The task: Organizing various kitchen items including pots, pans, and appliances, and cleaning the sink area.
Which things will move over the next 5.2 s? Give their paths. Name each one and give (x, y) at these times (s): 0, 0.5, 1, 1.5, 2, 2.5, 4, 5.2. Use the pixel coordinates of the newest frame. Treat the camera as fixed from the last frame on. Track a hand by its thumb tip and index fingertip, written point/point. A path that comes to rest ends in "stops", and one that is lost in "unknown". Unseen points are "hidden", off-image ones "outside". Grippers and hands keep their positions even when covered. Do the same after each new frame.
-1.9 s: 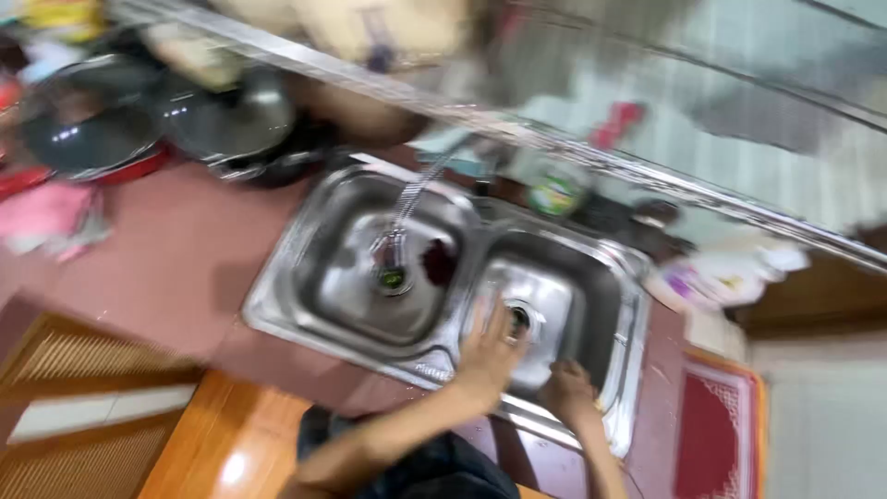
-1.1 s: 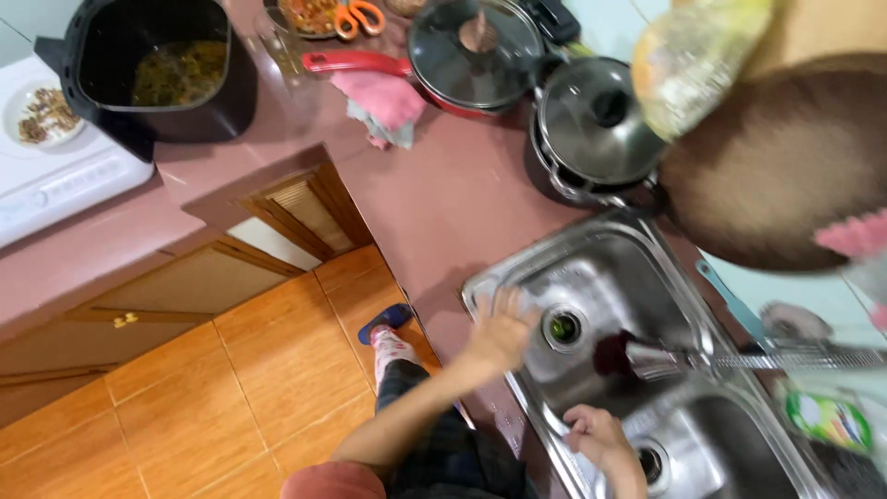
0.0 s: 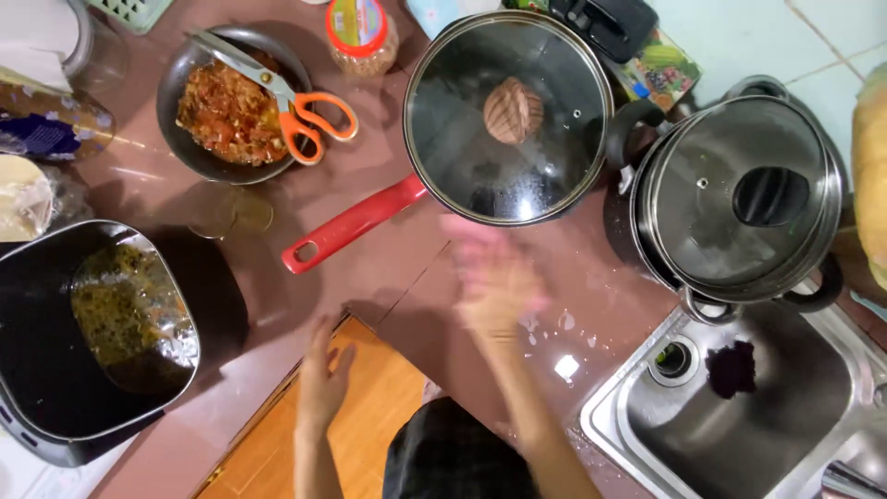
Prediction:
pink and grey cleaning cloth: (493, 266) (478, 285) (648, 268) (554, 277) (571, 325) (646, 352) outside outside
left hand: (350, 342)/(336, 314) (440, 297)/(431, 263) (444, 293)/(440, 259) (444, 296)/(445, 262) (506, 319)/(511, 274) (533, 330)/(547, 297) (592, 357)/(596, 327) (537, 424)/(552, 381)
right hand: (475, 286)/(494, 252) (471, 326)/(481, 282) (618, 284)/(647, 250) (467, 291)/(489, 255) (496, 357)/(501, 331) (570, 364)/(583, 332) (872, 399)/outside outside

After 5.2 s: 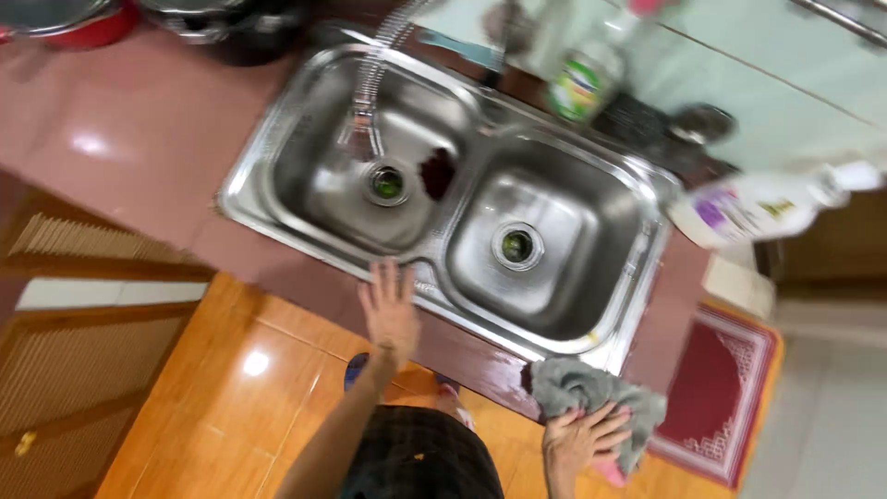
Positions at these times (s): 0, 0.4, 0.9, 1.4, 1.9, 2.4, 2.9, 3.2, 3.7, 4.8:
pink and grey cleaning cloth: (599, 406) (454, 363) (306, 306) (331, 161) (171, 121) stops
orange-handled scissors: (56, 47) (56, 47) (56, 47) (56, 47) (56, 47) (76, 86) (60, 82) (11, 67) (17, 50) (292, 182)
small glass of oil with spoon: (54, 173) (54, 173) (54, 173) (54, 173) outside outside stops
left hand: (383, 307)/(391, 267) (374, 371)/(370, 325) (191, 414)/(161, 356) (49, 198)/outside outside outside outside outside outside (151, 154)/(159, 156)
right hand: (571, 407)/(612, 400) (427, 372)/(455, 347) (287, 314)/(304, 282) (302, 157)/(329, 130) (135, 116)/(123, 103) (79, 108)/(101, 81) (73, 104)/(82, 98) (31, 96)/(39, 89) (42, 75)/(39, 55) (291, 233)/(302, 217)

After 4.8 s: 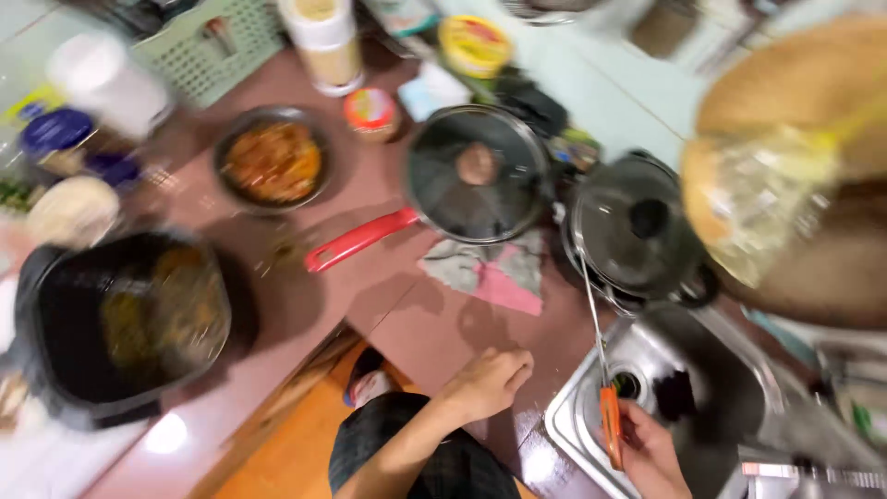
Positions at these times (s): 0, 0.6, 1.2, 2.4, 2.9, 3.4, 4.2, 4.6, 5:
orange-handled scissors: (606, 381) (332, 229) (329, 146) (290, 121) stops
dark bowl of red food: (272, 158) (272, 158) (308, 171) (270, 111) stops
small jar with orange lid: (371, 114) (371, 114) (371, 114) (359, 102) outside outside hidden hidden hidden
frying pan with red handle: (475, 177) (475, 177) (475, 177) (475, 177) (475, 177) (475, 177) (474, 203) (393, 188) (397, 161)
glass lid with wooden knob: (477, 171) (477, 171) (477, 171) (477, 171) (477, 171) (477, 171) (481, 204) (396, 184) (397, 156)
left hand: (525, 370)/(524, 368) (236, 268)/(230, 260) (285, 209)/(289, 211) (289, 167)/(279, 159) (317, 52)/(294, 4) outside (376, 286)/(373, 251) (376, 283)/(355, 273) (418, 267)/(400, 255)
right hand: (596, 436)/(601, 413) (355, 260)/(350, 250) (350, 173)/(351, 166) (380, 147)/(387, 109) outside outside (527, 239)/(525, 245) (457, 192)/(459, 194) (483, 195)/(501, 174)

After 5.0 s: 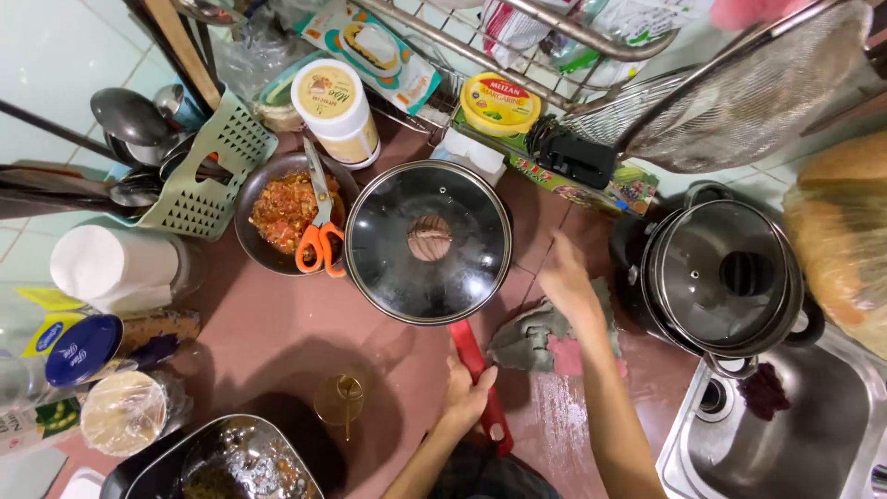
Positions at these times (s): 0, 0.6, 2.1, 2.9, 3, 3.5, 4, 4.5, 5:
pink and grey cleaning cloth: (547, 341) (547, 341) (547, 341) (547, 341) (547, 341) (634, 382) (533, 446) stops
frying pan with red handle: (430, 245) (406, 266) (325, 324) stops
glass lid with wooden knob: (428, 240) (410, 254) (459, 311) (411, 243) (331, 228) stops
stacked pots with glass lid: (721, 277) (721, 277) (721, 277) (721, 277) (721, 277) (721, 277) (721, 277) (652, 330) (623, 407)
left hand: (492, 369)/(465, 352) (526, 337)/(511, 333) (345, 401)/(339, 389) (335, 294)/(326, 302) (336, 287)/(329, 302) (368, 304)/(347, 289) (487, 375)/(479, 351) (557, 242)/(543, 248) (600, 256)/(579, 270)
right hand: (543, 268)/(556, 232) (594, 373)/(594, 351) (529, 378)/(504, 342) (527, 319)/(526, 317) (558, 382)/(542, 360) (605, 375)/(627, 356) (658, 400)/(651, 383) (715, 346)/(721, 332) unknown

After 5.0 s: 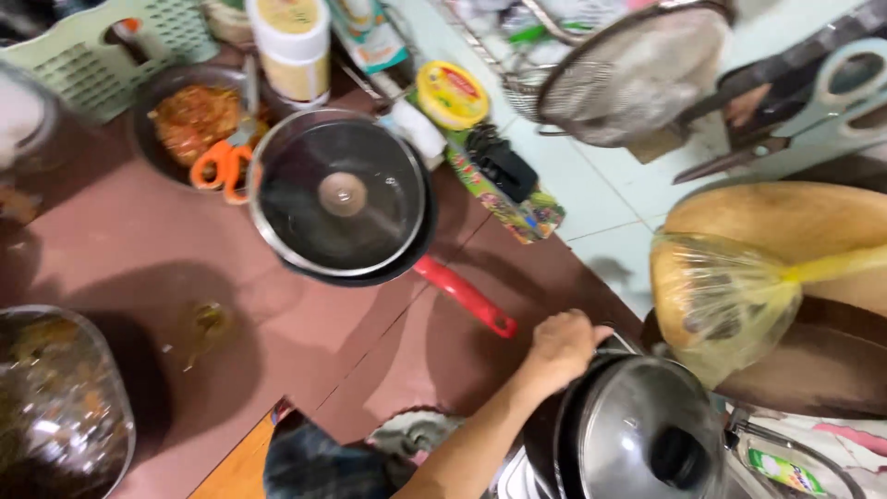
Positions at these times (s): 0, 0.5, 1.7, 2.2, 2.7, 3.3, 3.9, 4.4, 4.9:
glass lid with wooden knob: (340, 194) (340, 194) (340, 194) (346, 307) (337, 293) (323, 282) (320, 151) stops
stacked pots with glass lid: (644, 437) (524, 429) (405, 252) (404, 241) (401, 233) (398, 227) (416, 240) (406, 244) (406, 255)
left hand: (607, 328)/(578, 334) (429, 289)/(412, 299) (248, 202)/(264, 212) (293, 242)/(297, 236) (300, 250)/(304, 241) (307, 247)/(309, 242) (291, 245)/(296, 241) (289, 191)/(282, 170) (302, 193)/(290, 180)

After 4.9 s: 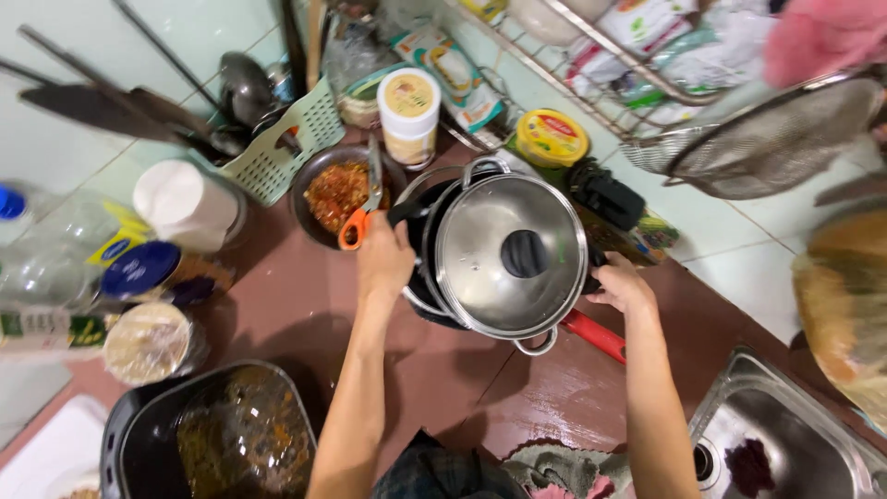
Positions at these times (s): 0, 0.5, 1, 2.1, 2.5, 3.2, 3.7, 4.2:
frying pan with red handle: (485, 274) (485, 274) (485, 274) (425, 221) (396, 316) stops
glass lid with wooden knob: (424, 189) (424, 189) (424, 189) (437, 221) (380, 337) stops
stacked pots with glass lid: (504, 255) (543, 316) (543, 382) (543, 383) (543, 383) (573, 354) (497, 272) (480, 250)
left hand: (402, 223)/(385, 212) (409, 271)/(391, 272) (437, 342)/(418, 331) (391, 235)/(394, 233) (383, 238)/(380, 245) (428, 300)/(424, 294) (358, 259)/(358, 265) (351, 242)/(350, 244)
right hand: (593, 269)/(589, 258) (666, 333)/(661, 317) (636, 402)/(633, 395) (619, 318)/(616, 306) (652, 346)/(654, 331) (673, 363)/(669, 341) (597, 256)/(593, 234) (579, 228)/(573, 210)

